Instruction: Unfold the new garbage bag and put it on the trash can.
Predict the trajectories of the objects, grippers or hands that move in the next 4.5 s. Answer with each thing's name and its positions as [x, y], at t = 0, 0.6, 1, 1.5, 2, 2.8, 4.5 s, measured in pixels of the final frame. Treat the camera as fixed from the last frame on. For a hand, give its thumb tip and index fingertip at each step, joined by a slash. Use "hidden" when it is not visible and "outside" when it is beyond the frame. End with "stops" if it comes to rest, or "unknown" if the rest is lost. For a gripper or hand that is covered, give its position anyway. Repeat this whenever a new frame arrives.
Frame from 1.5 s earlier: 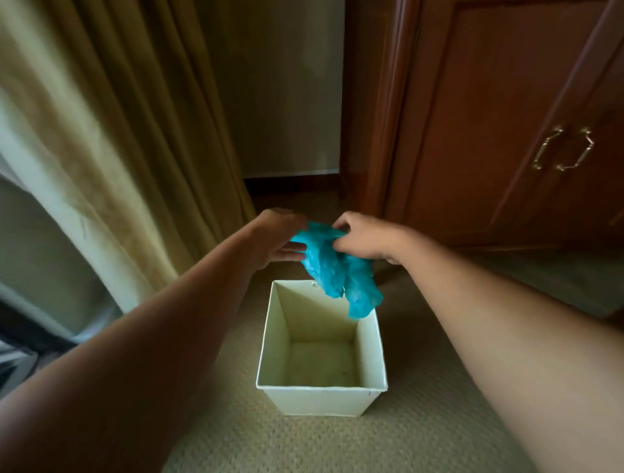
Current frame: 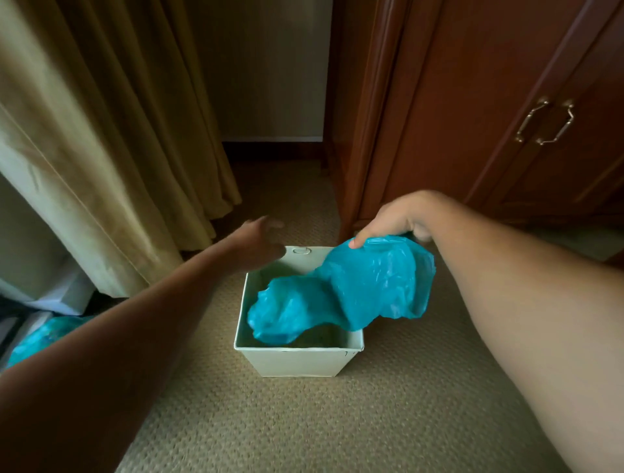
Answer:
new teal plastic garbage bag: [346, 288] [320, 293] [313, 285] [308, 300] [302, 282] [298, 311] [295, 290]
left hand: [281, 249]/[283, 227] [321, 253]/[321, 257] [279, 248]/[267, 260] [263, 275]/[283, 287] [252, 232]/[239, 241] [308, 278]/[311, 266] [221, 300]/[222, 320]
right hand: [354, 251]/[369, 256] [314, 231]/[334, 252] [347, 244]/[344, 242] [352, 265]/[337, 271] [342, 247]/[354, 255] [347, 244]/[322, 245] [365, 283]/[365, 284]

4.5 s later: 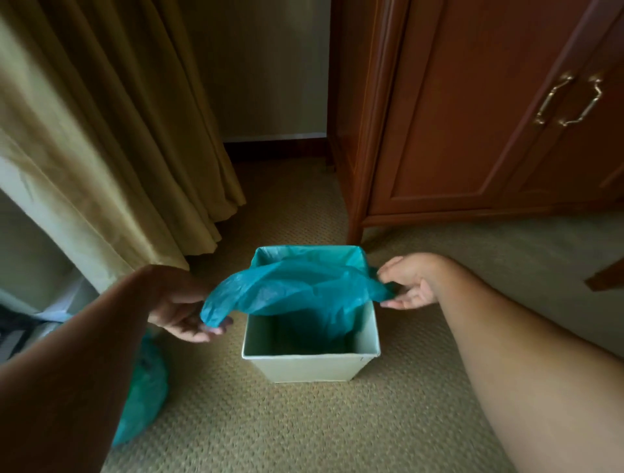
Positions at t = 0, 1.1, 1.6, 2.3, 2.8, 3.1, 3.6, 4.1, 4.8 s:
new teal plastic garbage bag: [304, 293] [308, 319] [311, 314] [311, 314] [311, 315] [311, 315] [312, 325] [313, 316] [297, 219]
cream square trash can: [311, 327] [311, 327] [311, 327] [311, 327] [311, 327] [311, 327] [311, 327] [314, 319] [300, 232]
left hand: [227, 306]/[230, 326] [234, 370]/[245, 355] [263, 242]/[273, 240] [270, 235]/[275, 240] [254, 271]/[273, 282] [247, 265]/[254, 279] [264, 315]/[266, 300] [251, 320]/[256, 297] [257, 223]/[256, 220]
right hand: [378, 282]/[378, 283] [398, 357]/[387, 353] [363, 254]/[369, 257] [361, 247]/[373, 267] [363, 248]/[349, 276] [362, 242]/[348, 271] [356, 318]/[371, 308] [372, 322]/[371, 311] [340, 226]/[344, 224]

